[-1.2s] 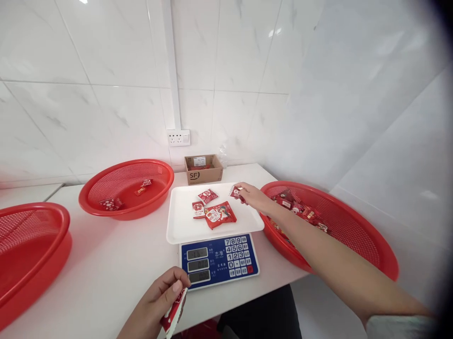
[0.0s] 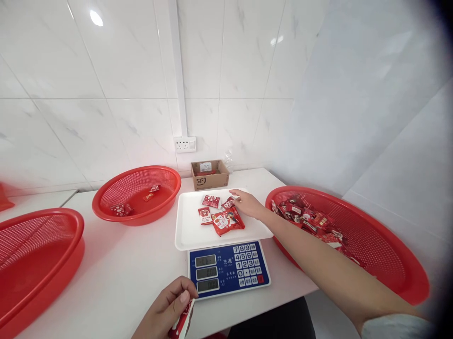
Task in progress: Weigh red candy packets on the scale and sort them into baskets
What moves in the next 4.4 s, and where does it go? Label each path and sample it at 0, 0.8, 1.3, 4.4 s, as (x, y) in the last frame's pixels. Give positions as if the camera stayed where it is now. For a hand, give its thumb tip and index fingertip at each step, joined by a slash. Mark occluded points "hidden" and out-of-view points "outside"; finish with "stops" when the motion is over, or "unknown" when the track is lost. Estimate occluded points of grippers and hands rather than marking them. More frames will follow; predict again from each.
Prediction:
red candy packet with white ends: (183, 319) (186, 324) (213, 313) (219, 291)
left hand: (190, 290)/(194, 301) (194, 289)/(199, 303) (224, 282)/(227, 297) (217, 270)/(221, 277)
right hand: (236, 200)/(228, 191) (238, 204)/(230, 198) (326, 243)/(319, 236) (254, 308)/(239, 264)

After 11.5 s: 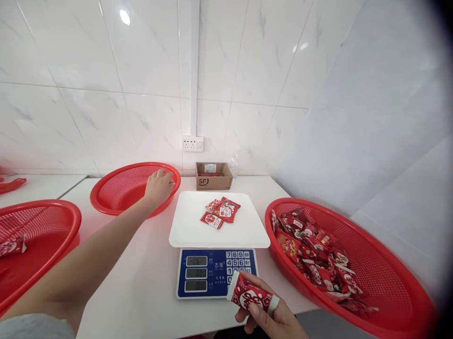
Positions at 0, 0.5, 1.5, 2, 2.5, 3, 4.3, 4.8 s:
red candy packet with white ends: (252, 295) (253, 301) (250, 299) (247, 297) (245, 291) (244, 285) (218, 210) (218, 210)
left hand: (176, 182)/(177, 179) (214, 205)/(219, 199) (209, 228)/(214, 224) (193, 196)/(193, 190) (230, 219)/(235, 211) (178, 197)/(177, 188) (161, 237)/(164, 233) unknown

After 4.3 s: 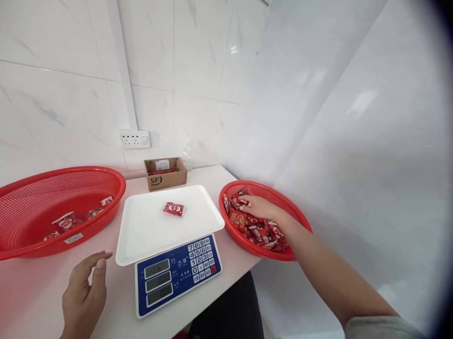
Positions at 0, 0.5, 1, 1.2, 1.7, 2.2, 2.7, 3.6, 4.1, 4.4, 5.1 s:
red candy packet with green spots: hidden hidden hidden hidden hidden hidden (170, 247) (143, 258) (175, 264) (193, 218) (188, 211)
dark red packet with dotted ends: hidden hidden hidden hidden hidden hidden (165, 260) (144, 287) (164, 313) (158, 318) (155, 322)
red candy packet: hidden hidden hidden hidden hidden hidden hidden hidden (172, 291) (168, 294) (165, 296)
right hand: (240, 209)/(236, 199) (258, 232)/(246, 217) (253, 234)/(245, 218) (250, 237)/(243, 222) (256, 210)/(255, 207) (252, 192)/(249, 193) (173, 258)/(171, 246) (181, 220)/(180, 214) (180, 257)/(173, 254) (200, 217)/(196, 211) (177, 230)/(173, 222)

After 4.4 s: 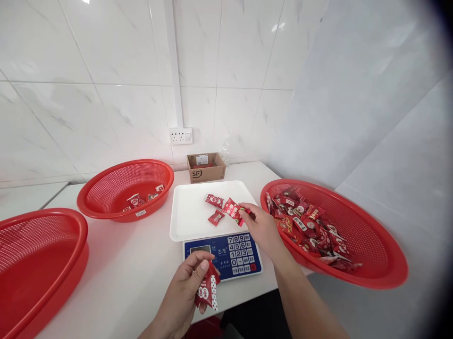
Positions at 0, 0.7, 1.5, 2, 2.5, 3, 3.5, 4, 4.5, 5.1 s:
red candy packet with green spots: (234, 211) (229, 203) stops
dark red packet with dotted ends: (207, 291) (204, 293) (209, 279) (225, 266) (247, 271) (257, 271) (259, 274) (257, 276) stops
red candy packet: (214, 274) (211, 275) (198, 265) (213, 271) (229, 278) (237, 281) (240, 285) (238, 285) stops
left hand: (209, 257)/(213, 258) (207, 259)/(210, 259) (208, 260)/(207, 251) (215, 261)/(223, 247) (218, 221)/(225, 214) (215, 211)/(218, 213) (215, 206)/(218, 199) (222, 215)/(218, 199) (219, 207)/(217, 197) (217, 203)/(218, 204)
right hand: (242, 211)/(238, 205) (219, 219)/(215, 212) (212, 294)/(199, 247) (223, 266)/(214, 243) (250, 269)/(238, 252) (260, 270)/(244, 253) (262, 273)/(247, 257) (259, 273)/(244, 257) stops

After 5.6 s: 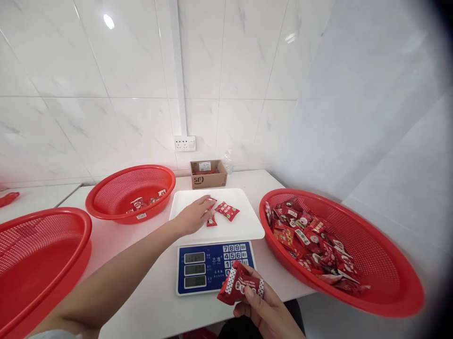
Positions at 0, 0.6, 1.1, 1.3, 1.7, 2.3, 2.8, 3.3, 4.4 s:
red candy packet with green spots: (227, 211) (227, 211) (227, 211) (225, 210) (221, 206) (220, 205) (225, 208) (215, 234) (191, 270)
dark red packet with dotted ends: (245, 285) (220, 279) (192, 269) (184, 275) (183, 283) (186, 285) (188, 288) (191, 273) (227, 209)
red candy packet: (225, 294) (215, 306) (186, 291) (177, 295) (173, 301) (175, 302) (177, 304) (184, 288) (179, 285)
left hand: (214, 211)/(218, 205) (221, 280)/(233, 278) (192, 257)/(203, 259) (184, 260)/(196, 263) (181, 266)/(195, 273) (186, 269)/(198, 276) (188, 271)/(199, 278) (188, 258)/(200, 258) (189, 258)/(196, 259)
right hand: (248, 282)/(236, 264) (223, 277)/(221, 250) (222, 243)/(218, 230) (229, 216)/(224, 210) (225, 212)/(219, 207) (217, 214)/(212, 210) (230, 214)/(224, 204) (222, 243)/(214, 231) (232, 211)/(229, 206)

